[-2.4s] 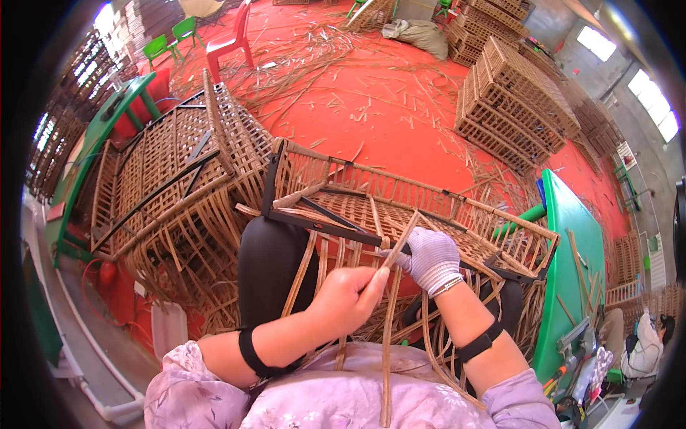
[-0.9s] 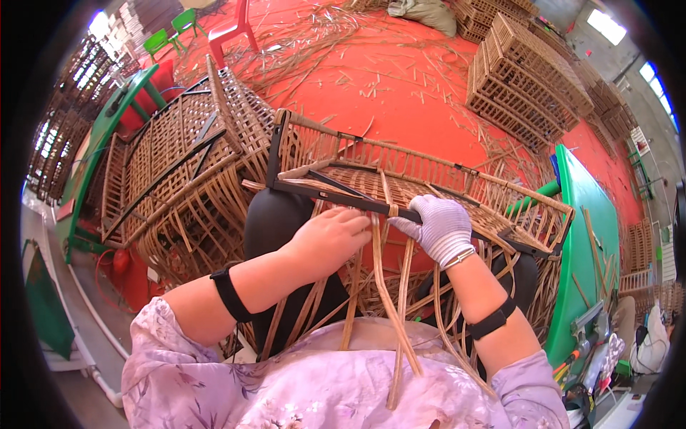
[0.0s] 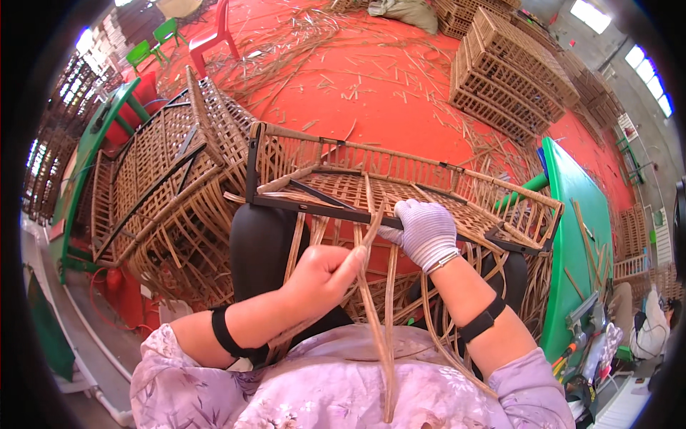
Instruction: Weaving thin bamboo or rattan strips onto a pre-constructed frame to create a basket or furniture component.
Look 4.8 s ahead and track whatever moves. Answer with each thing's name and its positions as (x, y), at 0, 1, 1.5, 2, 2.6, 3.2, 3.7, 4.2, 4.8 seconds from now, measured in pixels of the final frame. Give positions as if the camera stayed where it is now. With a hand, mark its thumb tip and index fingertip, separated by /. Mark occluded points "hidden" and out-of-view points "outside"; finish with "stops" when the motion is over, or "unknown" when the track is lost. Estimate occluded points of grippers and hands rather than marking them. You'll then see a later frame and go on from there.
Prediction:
left hand: (364, 254)/(343, 278) (311, 234)/(328, 213) (289, 182)/(308, 208) (289, 220)/(295, 260) (323, 254)/(334, 235) (328, 232)/(321, 273) (281, 230)/(292, 221) (276, 266)/(297, 254) (264, 269)/(294, 263)

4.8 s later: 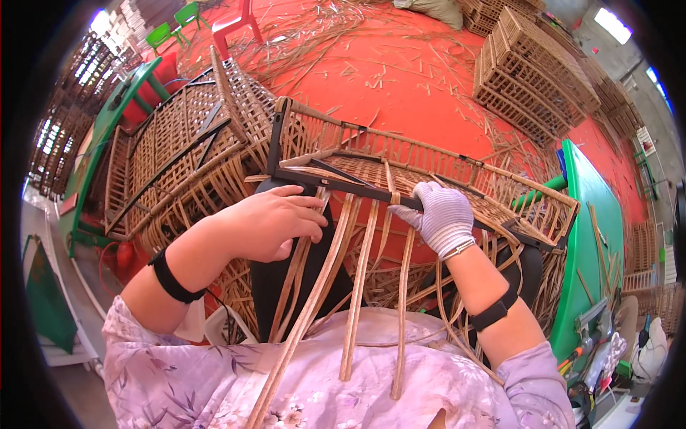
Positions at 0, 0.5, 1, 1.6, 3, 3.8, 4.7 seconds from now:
woven rattan basket with black metal frame: (418, 178) (418, 181) (423, 183) (429, 185) (453, 175) (466, 192) (467, 180)
left hand: (284, 242)/(315, 238) (309, 185)/(326, 195) (305, 198)/(300, 244) (269, 135)/(277, 124) (419, 257)/(423, 238) (336, 161)/(336, 161) (381, 204)/(373, 208)
right hand: (392, 213)/(424, 198) (391, 213)/(423, 198) (397, 211)/(429, 196) (400, 219)/(421, 193) (534, 168)/(536, 168) (560, 189)/(560, 180) (569, 195)/(569, 196)

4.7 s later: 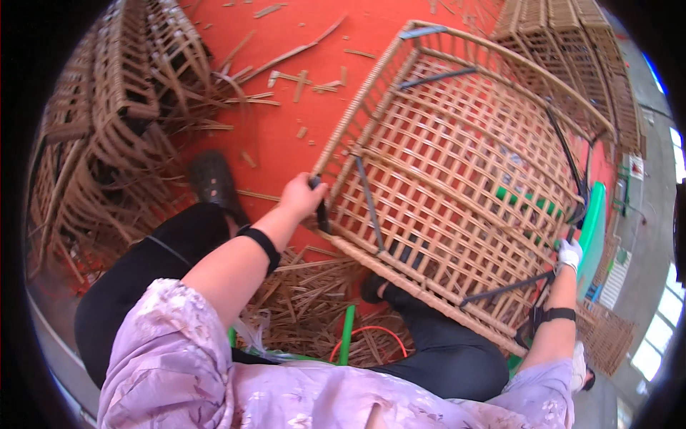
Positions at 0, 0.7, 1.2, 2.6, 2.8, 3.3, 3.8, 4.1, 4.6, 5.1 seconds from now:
woven rattan basket with black metal frame: (461, 177) (490, 197) (458, 183) (455, 183) (453, 182) (452, 182) (452, 182) (453, 184) (451, 183) (456, 178)
left hand: (325, 185)/(313, 183) (347, 211)/(337, 208) (351, 195)/(337, 170) (362, 175)/(351, 169) (364, 170)/(354, 165) (363, 167)/(353, 167) (360, 169)/(345, 163) (360, 169)/(351, 161) (358, 168)/(350, 155) (360, 168)/(349, 155)
right hand: (561, 239)/(561, 237) (584, 245)/(592, 235) (459, 333)/(467, 296) (456, 340)/(471, 288) (456, 341)/(470, 289) (455, 341)/(471, 288) (455, 340)/(470, 287) (457, 341)/(471, 286) stops

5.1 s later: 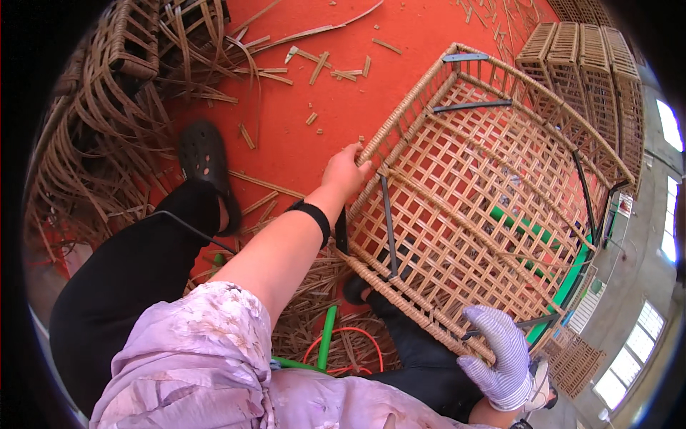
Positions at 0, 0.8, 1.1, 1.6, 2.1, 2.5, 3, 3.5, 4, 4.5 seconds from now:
left hand: (370, 164)/(359, 148) (393, 129)/(387, 106) (398, 137)/(393, 110) (392, 131)/(387, 106) (395, 131)/(390, 110) (381, 147)/(375, 126) (325, 153)/(335, 175) (341, 156)/(350, 169) (350, 176)/(352, 168) (354, 178)/(353, 162)

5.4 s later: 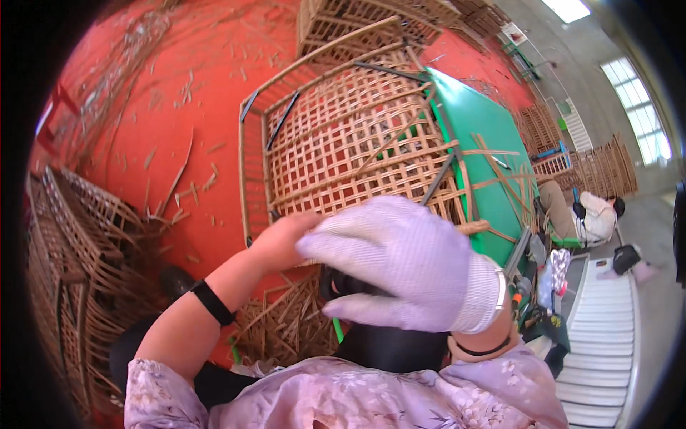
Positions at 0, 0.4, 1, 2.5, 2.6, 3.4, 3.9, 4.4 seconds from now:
woven rattan basket with black metal frame: (354, 145) (381, 166) (366, 153) (285, 140) (281, 178) (310, 249) (305, 268) (312, 277)
left hand: (321, 246)/(325, 225) (122, 199)/(122, 182) (348, 290)/(345, 231) (167, 240)/(198, 279) (135, 231)/(166, 271) (101, 230)/(117, 260) (106, 272)/(110, 264) (282, 373)/(278, 348)
right hand: (342, 304)/(321, 240) (485, 238)/(495, 209) (434, 230)/(437, 214) (337, 69)/(322, 57) (353, 91)/(344, 78) (354, 310)/(351, 286) (350, 338)/(345, 308) (319, 408)/(300, 393)

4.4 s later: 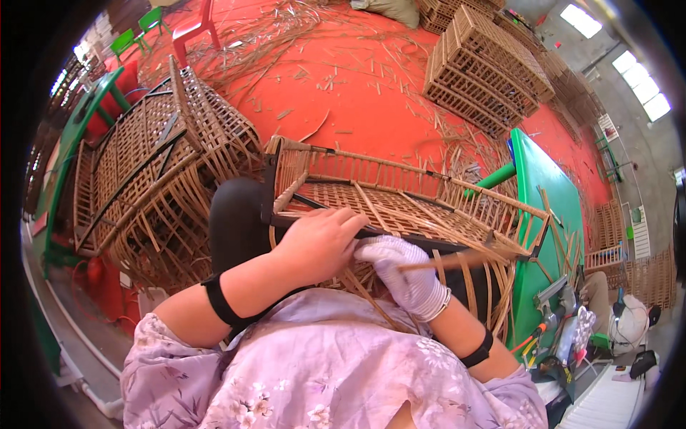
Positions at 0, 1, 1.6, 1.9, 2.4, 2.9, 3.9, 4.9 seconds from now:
woven rattan basket with black metal frame: (399, 209) (402, 207) (399, 211) (400, 211) (400, 209) (405, 208) (409, 207) (399, 195)
left hand: (354, 245)/(365, 221) (374, 228)/(362, 233) (366, 221)/(361, 219) (349, 218)/(342, 219) (350, 214)/(340, 219) (359, 215)/(343, 224) (338, 213)/(341, 199) (294, 219)/(281, 191)
right hand: (373, 268)/(363, 254) (397, 233)/(400, 269) (429, 235)/(402, 272) (396, 268)/(378, 250) (387, 269)/(373, 254) (373, 244)/(371, 245) (474, 246)/(460, 229) (432, 215)/(430, 200)

